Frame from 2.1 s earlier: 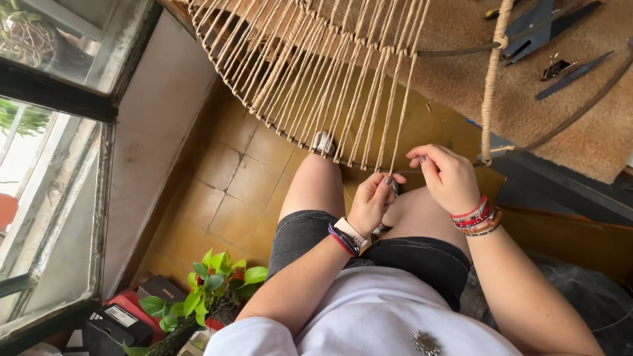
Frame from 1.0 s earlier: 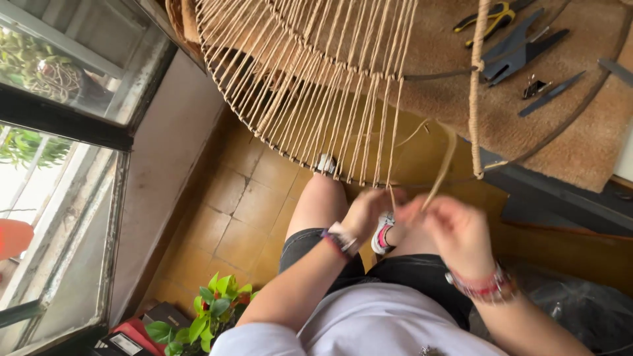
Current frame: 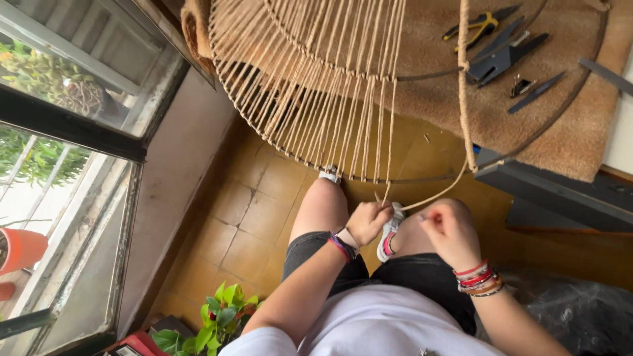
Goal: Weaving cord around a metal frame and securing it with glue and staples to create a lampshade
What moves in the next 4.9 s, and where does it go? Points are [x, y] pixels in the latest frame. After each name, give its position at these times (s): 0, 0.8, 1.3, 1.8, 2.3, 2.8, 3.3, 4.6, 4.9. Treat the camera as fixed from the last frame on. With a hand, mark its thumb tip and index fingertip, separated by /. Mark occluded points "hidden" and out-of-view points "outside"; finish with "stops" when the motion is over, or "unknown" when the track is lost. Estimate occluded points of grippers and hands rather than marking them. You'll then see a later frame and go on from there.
tan cord strand: [430, 200] [417, 172] [386, 156] [409, 73] [424, 56] [439, 175] [518, 125] [456, 102] outside
left hand: [395, 211]/[389, 218] [377, 195]/[378, 217] [387, 151]/[379, 157] [407, 83]/[406, 80] [407, 61]/[403, 64] [402, 179]/[401, 192] [423, 174]/[402, 169] [464, 108]/[448, 123] outside
right hand: [422, 215]/[427, 208] [418, 219]/[415, 199] [392, 157]/[387, 166] [426, 57]/[417, 64] [425, 81]/[422, 78] [481, 104]/[442, 104] [450, 182]/[432, 150] [406, 75]/[395, 80] [413, 5]/[404, 7]

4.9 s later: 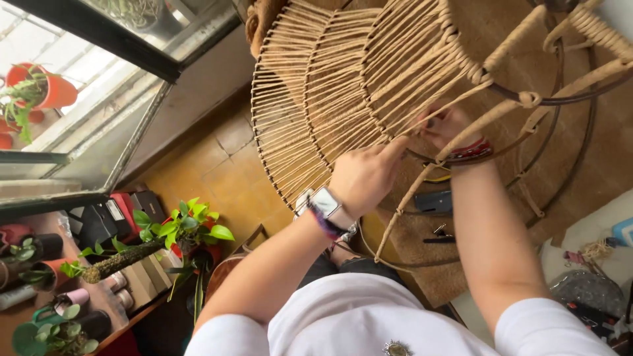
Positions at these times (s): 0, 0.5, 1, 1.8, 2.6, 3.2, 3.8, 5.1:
tan cord strand: [415, 129] [433, 151] [389, 191] [428, 264] [418, 191] [536, 23] [557, 151] [348, 253]
left hand: [398, 159]/[405, 148] [412, 139]/[408, 137] [354, 202]/[349, 210] [354, 187]/[382, 157] [416, 193]/[413, 164] [524, 50]/[510, 63] [422, 182]/[407, 192] [413, 166]/[428, 142]
right hand: [422, 123]/[418, 118] [458, 163]/[452, 151] [472, 137]/[461, 157] [445, 235]/[431, 237] [506, 99]/[462, 83] [551, 45]/[513, 83] [477, 109]/[471, 123] [458, 82]/[463, 85]

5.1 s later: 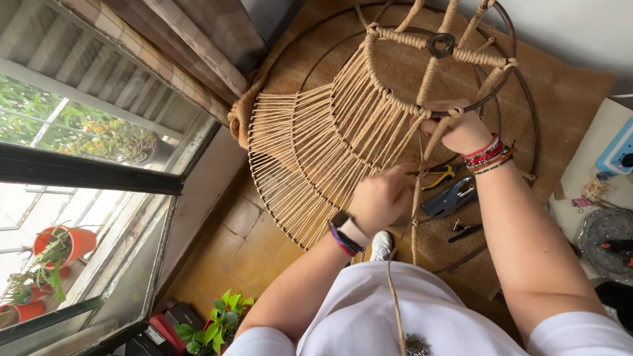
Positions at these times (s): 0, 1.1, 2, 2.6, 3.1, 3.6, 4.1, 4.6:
tan cord strand: [392, 282] [539, 210] [539, 210] [465, 177] [412, 153] [399, 156] [404, 148] [415, 151]
black-handled scissors: [562, 236] [562, 236] [562, 236] [491, 200] [468, 171] [458, 172] [457, 191] [422, 179]
left hand: [410, 191]/[412, 168] [436, 240]/[456, 233] [516, 242]/[542, 233] [437, 189]/[460, 184] [417, 121]/[436, 102] [378, 127]/[398, 116] [403, 164]/[405, 157] [401, 170]/[407, 174]
right hand: [412, 117]/[418, 118] [485, 240]/[484, 231] [550, 247]/[553, 245] [497, 221]/[502, 196] [462, 202]/[478, 172] [459, 202]/[477, 179] [461, 227]/[460, 204] [423, 218]/[421, 191]

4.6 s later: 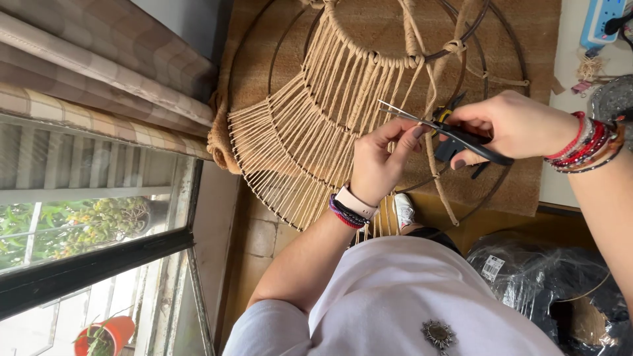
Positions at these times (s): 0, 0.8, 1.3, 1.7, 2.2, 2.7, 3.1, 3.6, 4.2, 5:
tan cord strand: [427, 104] [373, 19] [387, 25] [362, 30] [371, 27] [362, 24] [372, 23] [362, 24] [364, 24] [528, 100]
black-handled scissors: [445, 130] [485, 105] [472, 157] [512, 148] [519, 143] stops
black binder clip: [475, 161] [475, 161] [475, 161] [475, 161] [466, 170] [454, 181] [412, 155] [397, 137] [405, 135] [403, 134]
left hand: [420, 130]/[426, 132] [424, 136]/[427, 131] [450, 164]/[454, 162] [476, 170]/[477, 171] [440, 116]/[446, 115] [421, 96]/[421, 96] [416, 94]/[420, 96] [415, 94]/[415, 95] [425, 88]/[424, 70] [492, 164]/[526, 153]
right hand: [457, 169]/[442, 142] [473, 148]/[485, 111] [465, 180]/[479, 165] [493, 177]/[510, 158] [467, 163]/[466, 161] [464, 183]/[458, 174] [413, 168]/[413, 158] [395, 150]/[403, 138] [403, 154]/[403, 139] [488, 184]/[481, 176]

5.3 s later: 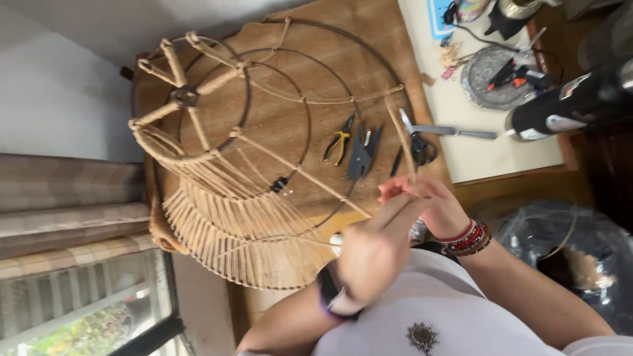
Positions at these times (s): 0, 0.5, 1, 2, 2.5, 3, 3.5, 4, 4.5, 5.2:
tan cord strand: [401, 133] [467, 94] [508, 122] stops
long tan cord: [568, 235] hidden hidden [567, 230] [579, 249] [606, 247] [616, 246] [632, 242] [620, 238] outside
left hand: [393, 216]/[413, 204] [470, 140]/[475, 131] [447, 76]/[428, 57] [590, 247]/[604, 246] [598, 251]/[609, 244] [493, 253]/[494, 249] [569, 248]/[564, 246] [519, 237]/[493, 215] [419, 239]/[416, 249] outside
right hand: [411, 180]/[389, 187] [502, 146]/[499, 122] [527, 211]/[531, 187] [546, 262]/[546, 265] [576, 250]/[564, 251] outside outside outside outside outside

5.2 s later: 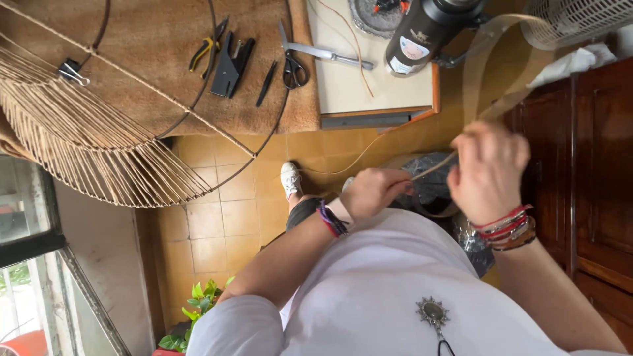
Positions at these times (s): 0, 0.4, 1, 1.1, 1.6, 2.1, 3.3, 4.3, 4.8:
long tan cord: [435, 166] [421, 181] [421, 146] [430, 136] [411, 185] [384, 160] [403, 133] [404, 150] [412, 155]
left hand: [408, 186]/[408, 196] [328, 183]/[335, 179] [399, 185]/[400, 145] [390, 191]/[392, 139] [333, 159]/[339, 139] [370, 170]/[374, 157] [312, 166]/[307, 161] [331, 159]/[336, 155] [388, 160]/[383, 163]
right hand: [461, 169]/[457, 149] [507, 180]/[489, 176] [452, 152]/[452, 169] [464, 144]/[461, 164] [456, 163]/[451, 176] [412, 161]/[413, 160] [479, 159]/[481, 156] [474, 156]/[474, 152] [431, 159]/[433, 156]

